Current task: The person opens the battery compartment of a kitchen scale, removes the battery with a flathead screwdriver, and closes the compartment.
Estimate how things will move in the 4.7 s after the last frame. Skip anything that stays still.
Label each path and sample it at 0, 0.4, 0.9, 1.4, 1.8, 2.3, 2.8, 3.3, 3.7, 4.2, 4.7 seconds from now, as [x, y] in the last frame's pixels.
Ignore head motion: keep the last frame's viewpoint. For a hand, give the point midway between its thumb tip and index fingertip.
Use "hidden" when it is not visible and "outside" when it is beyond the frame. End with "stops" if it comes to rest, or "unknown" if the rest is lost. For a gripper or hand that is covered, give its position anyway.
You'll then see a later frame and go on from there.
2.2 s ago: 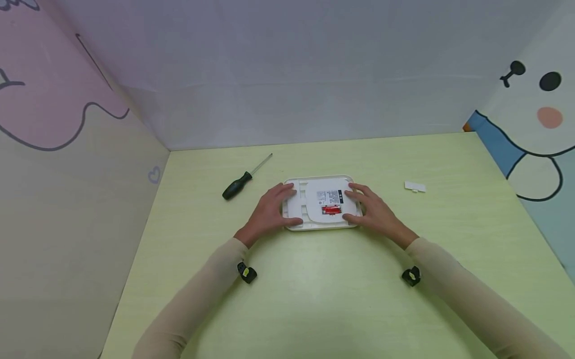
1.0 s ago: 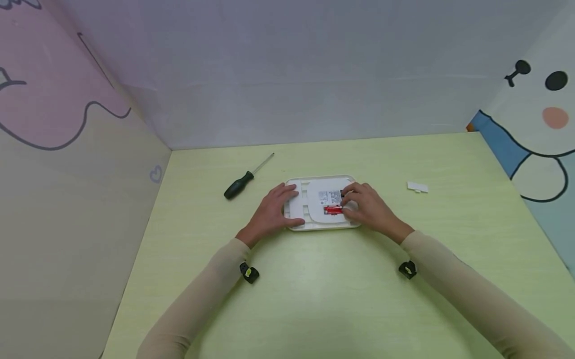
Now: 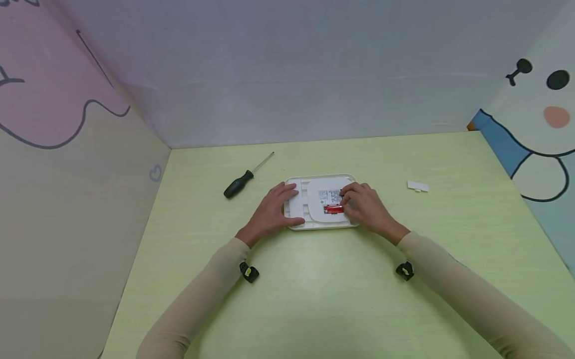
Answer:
red battery: [333, 206] [333, 207] [334, 207] [334, 207] [335, 207] [334, 207] [340, 205] [359, 195] [383, 195] [404, 199] [409, 202]
right hand: [342, 206] [342, 206] [341, 206] [342, 205] [341, 208] [341, 208] [347, 206] [368, 200] [390, 199] [412, 204] [415, 207]

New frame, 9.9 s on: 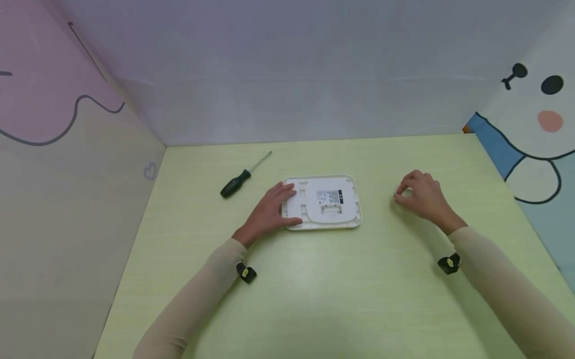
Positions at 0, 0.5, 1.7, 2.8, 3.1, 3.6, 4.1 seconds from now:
red battery: [386, 198] [408, 198] stops
white battery cover: [415, 187] [415, 187] [415, 187] [415, 188] [416, 187] [414, 187] [400, 187]
right hand: [396, 197] [407, 198] [410, 192] [420, 190] [421, 191] [419, 192] [406, 191]

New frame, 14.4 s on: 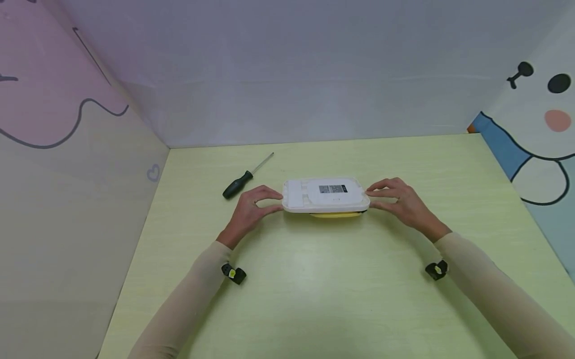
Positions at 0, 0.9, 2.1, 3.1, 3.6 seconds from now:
yellow and white kitchen scale: [325, 197] [325, 194] [325, 194] [325, 189] [325, 186]
left hand: [282, 204] [278, 195] [279, 188] [282, 175] [284, 171]
right hand: [369, 202] [371, 193] [369, 184] [367, 173] [365, 169]

